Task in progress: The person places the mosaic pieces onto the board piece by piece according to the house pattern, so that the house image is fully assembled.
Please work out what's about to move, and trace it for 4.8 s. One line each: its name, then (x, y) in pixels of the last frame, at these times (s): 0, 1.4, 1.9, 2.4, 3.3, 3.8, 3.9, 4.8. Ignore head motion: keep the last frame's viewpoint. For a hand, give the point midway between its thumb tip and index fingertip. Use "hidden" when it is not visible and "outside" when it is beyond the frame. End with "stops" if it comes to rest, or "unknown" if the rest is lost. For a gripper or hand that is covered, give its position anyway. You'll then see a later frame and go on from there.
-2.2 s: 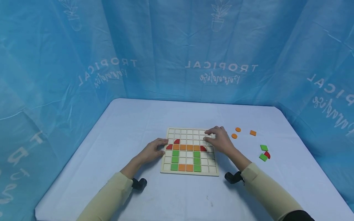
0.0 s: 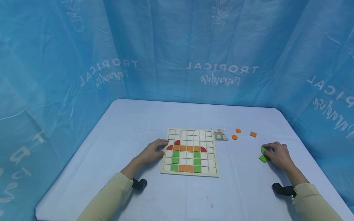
green square tile: (264, 149) (193, 138) (184, 139) stops
right hand: (258, 149) (187, 138) (178, 139) (178, 141) (178, 140) (199, 138) (207, 138) (255, 156)

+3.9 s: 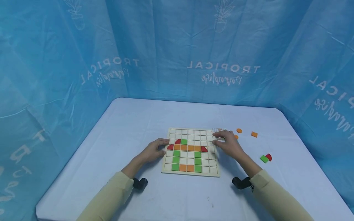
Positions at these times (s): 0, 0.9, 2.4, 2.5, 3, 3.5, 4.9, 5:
green square tile: (264, 159) (264, 157) (264, 159) (263, 159) (257, 156) (222, 147) (191, 141) (191, 141)
right hand: (208, 138) (256, 156) (259, 159) (259, 159) (252, 155) (218, 146) (186, 140) (186, 141)

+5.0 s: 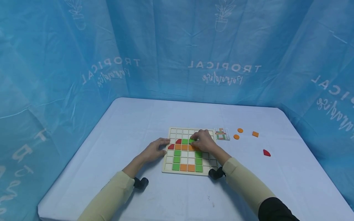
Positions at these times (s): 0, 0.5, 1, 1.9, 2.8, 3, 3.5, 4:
red quarter-circle tile: (267, 153) (267, 153) (267, 153) hidden (267, 151) (267, 152) (261, 149) (235, 143)
right hand: (187, 140) (186, 141) (204, 137) (258, 148) (261, 153) (261, 153) (255, 149) (228, 144)

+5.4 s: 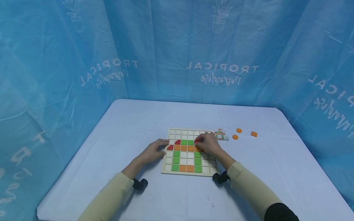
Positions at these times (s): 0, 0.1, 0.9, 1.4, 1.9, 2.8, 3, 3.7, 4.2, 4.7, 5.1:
orange square tile: (254, 134) (254, 134) (254, 134) (254, 134) (253, 133) (254, 134) (254, 134) (234, 131) (209, 132) (193, 134) (190, 135)
right hand: (191, 142) (191, 142) (207, 134) (239, 129) (248, 133) (249, 135) (249, 135) (229, 131) (204, 132) (188, 134) (185, 135)

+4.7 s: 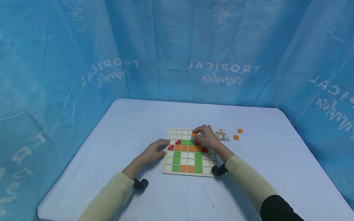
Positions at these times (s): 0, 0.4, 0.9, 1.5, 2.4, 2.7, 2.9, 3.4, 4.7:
right hand: (189, 134) (186, 135) (186, 136) (186, 136) (201, 131) (215, 132) (222, 133) (231, 136) (231, 137)

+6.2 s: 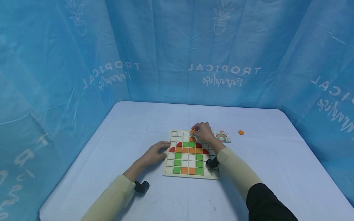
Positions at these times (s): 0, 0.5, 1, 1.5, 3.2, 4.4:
right hand: (188, 131) (187, 133) (187, 133) (189, 132) (237, 132) (234, 132)

